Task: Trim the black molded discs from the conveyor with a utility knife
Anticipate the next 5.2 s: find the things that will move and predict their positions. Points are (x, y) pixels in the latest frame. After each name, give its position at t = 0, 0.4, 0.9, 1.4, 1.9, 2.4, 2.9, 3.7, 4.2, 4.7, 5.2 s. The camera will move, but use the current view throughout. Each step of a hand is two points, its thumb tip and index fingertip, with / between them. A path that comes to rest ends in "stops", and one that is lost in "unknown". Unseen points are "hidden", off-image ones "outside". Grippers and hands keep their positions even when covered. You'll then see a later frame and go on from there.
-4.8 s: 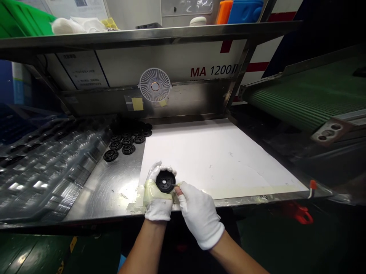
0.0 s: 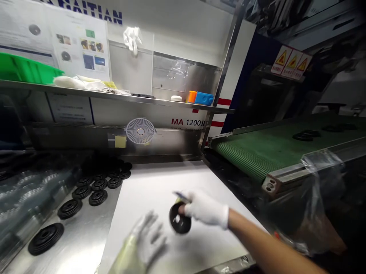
black molded disc: (180, 218) (134, 246) (145, 241) (146, 241) (146, 235) (146, 240) (144, 242) stops
utility knife: (184, 198) (168, 221) (162, 236) hidden hidden hidden hidden hidden hidden hidden hidden
left hand: (149, 218)/(153, 213) (135, 226)/(137, 218) (144, 216)/(144, 214) (147, 220)/(149, 209) (143, 217)/(143, 207) (145, 218)/(142, 210) (144, 219)/(143, 215) (141, 221)/(139, 221) (141, 221)/(140, 217) (143, 220)/(143, 216) (144, 222)/(143, 217)
right hand: (185, 203)/(182, 205) (167, 223)/(166, 234) (161, 237)/(161, 244) (161, 244)/(159, 249) (156, 252)/(155, 261) (157, 253)/(155, 260) (155, 258)/(154, 265) (155, 261)/(153, 270) (154, 260)/(153, 270) (155, 262)/(153, 273) (155, 263)/(153, 273)

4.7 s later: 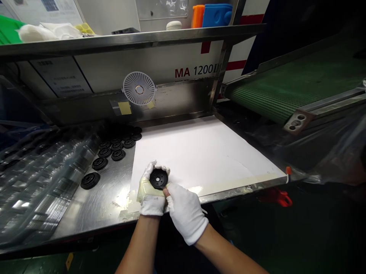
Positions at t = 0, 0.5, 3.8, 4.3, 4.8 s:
black molded disc: (158, 179) (159, 180) (161, 192) (171, 206) (170, 203)
utility knife: hidden hidden (204, 196) (207, 185) (212, 184)
left hand: (155, 165)/(154, 162) (156, 166)/(155, 163) (157, 178)/(168, 177) (165, 185)/(181, 186) (160, 184)/(178, 183)
right hand: (169, 190)/(169, 195) (169, 190)/(169, 195) (201, 194)/(196, 191) (180, 192)/(187, 214) (182, 189)/(186, 201)

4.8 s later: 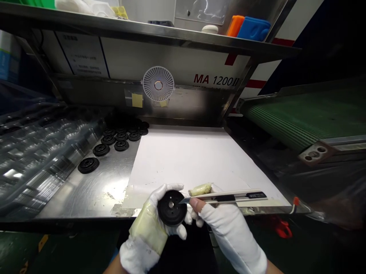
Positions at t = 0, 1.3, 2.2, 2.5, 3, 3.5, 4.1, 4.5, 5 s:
utility knife: (224, 198) (213, 200) (217, 201) (214, 200) (214, 201) (215, 201) (216, 200) (222, 198) (213, 204)
left hand: (165, 185)/(184, 189) (167, 189)/(185, 215) (165, 188)/(182, 211) (170, 189)/(183, 214) (169, 193)/(183, 219) (171, 189)/(184, 210) (169, 189)/(181, 214) (167, 187)/(185, 196) (175, 205)/(171, 197)
right hand: (190, 196)/(191, 210) (183, 200)/(189, 229) (187, 198)/(192, 227) (185, 198)/(194, 228) (185, 199)/(191, 230) (183, 199)/(192, 228) (184, 197)/(191, 228) (197, 197)/(199, 216) (191, 196)/(193, 210)

